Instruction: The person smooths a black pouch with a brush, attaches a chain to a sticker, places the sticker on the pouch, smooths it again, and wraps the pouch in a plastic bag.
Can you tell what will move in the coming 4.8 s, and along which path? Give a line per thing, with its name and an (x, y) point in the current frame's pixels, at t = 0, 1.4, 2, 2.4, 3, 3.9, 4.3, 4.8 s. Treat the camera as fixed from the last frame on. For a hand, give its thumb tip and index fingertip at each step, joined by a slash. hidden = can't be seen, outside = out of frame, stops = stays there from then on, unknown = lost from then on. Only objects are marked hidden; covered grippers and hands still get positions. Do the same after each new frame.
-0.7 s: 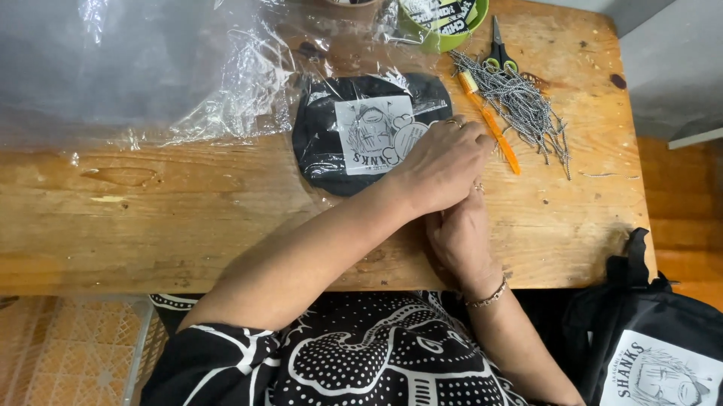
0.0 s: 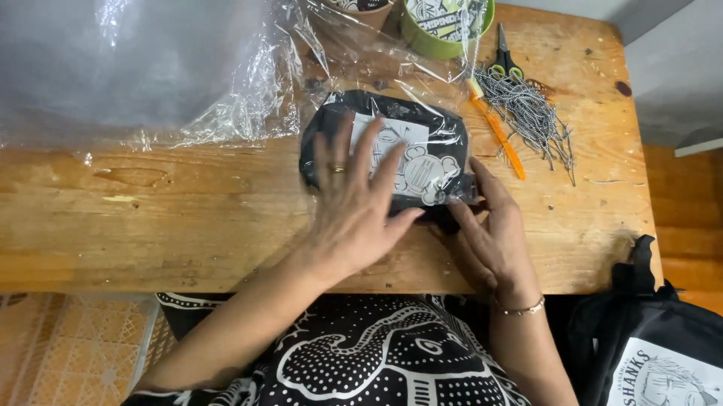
black pouch with white print and skull tag: (386, 156) (382, 151) (384, 150) (394, 142) (388, 142) (384, 126) (379, 128) (447, 167)
clear plastic bag: (390, 118) (383, 142) (385, 149) (393, 152) (388, 153) (388, 166) (383, 166) (451, 201)
left hand: (419, 209)/(405, 148) (330, 212)/(327, 171) (343, 212)/(337, 207) (353, 219)/(356, 221) (349, 223)/(357, 209) (353, 219)/(363, 195) (325, 206)/(320, 172) (338, 144)/(333, 134)
right hand: (452, 208)/(473, 159) (456, 200)/(470, 187) (444, 213)/(475, 193) (468, 196)/(483, 201) (393, 204)/(402, 184) (445, 177)/(462, 174) (463, 197)/(479, 154) (567, 183)/(626, 116)

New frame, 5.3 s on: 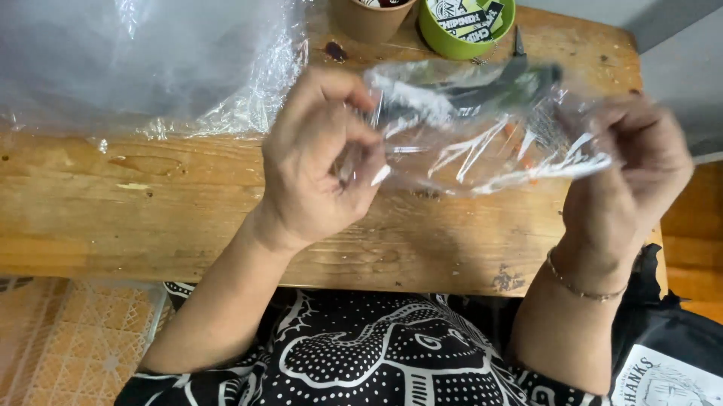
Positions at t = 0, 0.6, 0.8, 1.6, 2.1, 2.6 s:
black pouch with white print and skull tag: (463, 96) (393, 129) (391, 133) (390, 122) (387, 112) (387, 106)
clear plastic bag: (474, 133) (402, 194) (399, 196) (396, 185) (393, 180) (390, 176)
left hand: (382, 145)/(371, 145) (364, 255)/(375, 208) (396, 198)/(389, 137) (383, 181)/(380, 149) (369, 175)/(373, 142) (362, 165)/(367, 159)
right hand: (572, 130)/(588, 129) (521, 203)/(520, 176) (447, 177)/(475, 130) (432, 172)/(433, 140) (417, 175)/(426, 131) (421, 171)/(421, 148)

